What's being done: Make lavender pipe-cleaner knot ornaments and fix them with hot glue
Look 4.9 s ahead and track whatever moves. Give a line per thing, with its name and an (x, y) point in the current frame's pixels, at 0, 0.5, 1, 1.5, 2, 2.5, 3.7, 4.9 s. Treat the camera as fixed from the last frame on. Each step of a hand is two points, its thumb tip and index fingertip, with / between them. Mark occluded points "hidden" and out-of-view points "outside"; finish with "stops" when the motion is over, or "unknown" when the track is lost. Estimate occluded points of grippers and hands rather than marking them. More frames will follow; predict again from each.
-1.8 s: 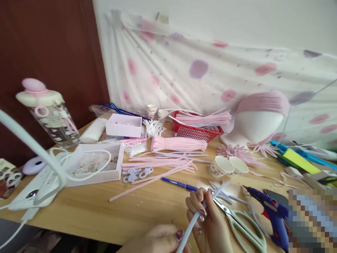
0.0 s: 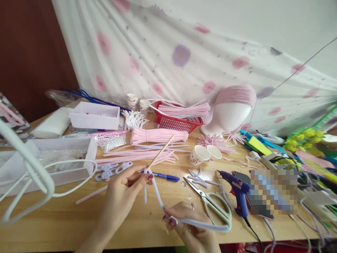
lavender pipe cleaner: (166, 211) (183, 225) (177, 185) (176, 216) (171, 186) (179, 213) (168, 197) (164, 188)
thin wooden stick: (155, 160) (173, 220) (179, 198) (158, 181) (170, 180) (161, 187) (164, 195) (166, 178)
left hand: (151, 173)/(146, 167) (158, 221)/(152, 235) (162, 208)/(171, 192) (149, 186)/(153, 188) (157, 192)/(158, 180) (150, 196)/(153, 201) (154, 204)/(154, 208) (153, 186)/(163, 181)
right hand: (170, 219)/(164, 212) (191, 220)/(187, 227) (176, 182)/(176, 190) (178, 215)/(180, 234) (175, 184)/(176, 203) (190, 216)/(184, 227) (183, 192)/(181, 188) (182, 208)/(175, 217)

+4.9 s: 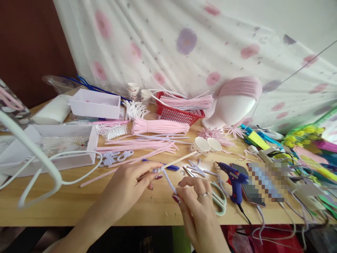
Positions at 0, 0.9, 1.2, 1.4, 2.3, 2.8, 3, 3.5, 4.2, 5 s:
lavender pipe cleaner: (165, 175) (166, 174) (167, 187) (164, 186) (172, 184) (172, 186) (172, 188) (173, 185) (175, 193) (175, 188)
thin wooden stick: (167, 166) (170, 167) (172, 185) (167, 186) (172, 184) (167, 184) (170, 187) (168, 185) (169, 192) (168, 187)
left hand: (155, 172)/(164, 168) (156, 174)/(165, 171) (162, 192)/(170, 193) (155, 192)/(157, 177) (168, 180)/(155, 202) (164, 186)/(148, 208) (161, 190)/(145, 208) (164, 192)/(163, 190) (165, 188)/(167, 189) (167, 183)/(167, 192)
right hand: (182, 193)/(175, 200) (167, 190)/(163, 203) (174, 174)/(166, 186) (177, 176)/(171, 186) (186, 183)/(177, 185) (185, 182)/(175, 189) (186, 184)/(175, 190) (187, 181)/(184, 200) (193, 186)/(178, 203) (189, 182)/(174, 200)

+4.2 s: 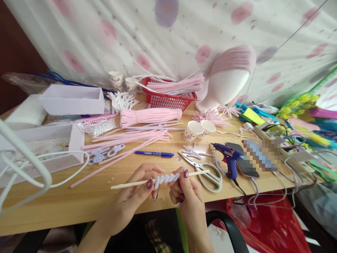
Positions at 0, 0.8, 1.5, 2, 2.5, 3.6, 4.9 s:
lavender pipe cleaner: (167, 179) (166, 175) (161, 172) (162, 175) (163, 179) (175, 166) (176, 174)
thin wooden stick: (161, 180) (159, 175) (162, 172) (162, 175) (164, 178) (178, 164) (180, 173)
left hand: (153, 177)/(159, 177) (156, 171)/(160, 180) (157, 167)/(157, 173) (158, 176)/(156, 193) (161, 177)/(162, 177) (163, 185)/(158, 193) (149, 170)/(147, 167)
right hand: (184, 170)/(172, 188) (180, 167)/(168, 186) (164, 168)/(161, 194) (166, 169)/(168, 196) (167, 172)/(171, 201) (182, 159)/(171, 159) (184, 167)/(173, 170)

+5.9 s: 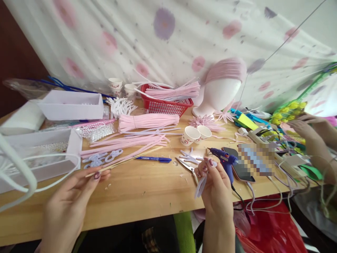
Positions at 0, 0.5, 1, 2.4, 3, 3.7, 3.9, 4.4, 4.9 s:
lavender pipe cleaner: (207, 169) (183, 177) (165, 195) (155, 205) (157, 197) (159, 191) (161, 191) stops
thin wooden stick: (113, 164) (143, 159) (161, 169) stops
left hand: (103, 173)/(101, 171) (133, 168)/(139, 160) (167, 202)/(172, 184) (152, 212)/(152, 208) (158, 185)/(147, 193) (159, 178)/(153, 187) (160, 179)/(155, 186) (164, 184)/(162, 179) (160, 185)/(159, 178)
right hand: (205, 159)/(202, 163) (186, 169)/(177, 174) (168, 190)/(162, 164) (194, 198)/(165, 213) (161, 206)/(160, 215) (163, 201)/(160, 214) (167, 201)/(163, 213) (171, 198)/(166, 208) (167, 202)/(160, 207)

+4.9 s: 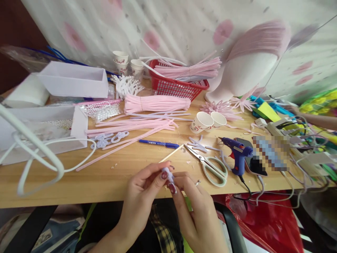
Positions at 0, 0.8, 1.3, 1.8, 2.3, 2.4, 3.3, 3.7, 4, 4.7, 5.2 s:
lavender pipe cleaner: (168, 176) (169, 177) (171, 179) (168, 174) (168, 173) (169, 173) (170, 175) (166, 180) (169, 181) (167, 182) (172, 183)
left hand: (168, 172)/(167, 164) (166, 172)/(164, 171) (168, 174)/(162, 177) (167, 173)/(162, 176) (169, 175)/(164, 166) (170, 180)/(165, 166) (163, 177)/(170, 173) (162, 170)/(166, 172) (163, 174)/(170, 171) (166, 178)/(168, 173) (170, 182)/(168, 177)
right hand: (174, 188)/(167, 192) (174, 189)/(165, 192) (177, 190)/(168, 193) (173, 187)/(165, 190) (174, 183)/(165, 186) (175, 183)/(166, 186) (171, 181)/(167, 186) (175, 179)/(176, 181) (172, 176)/(173, 175) (175, 170)/(173, 179) (176, 170)/(175, 178)

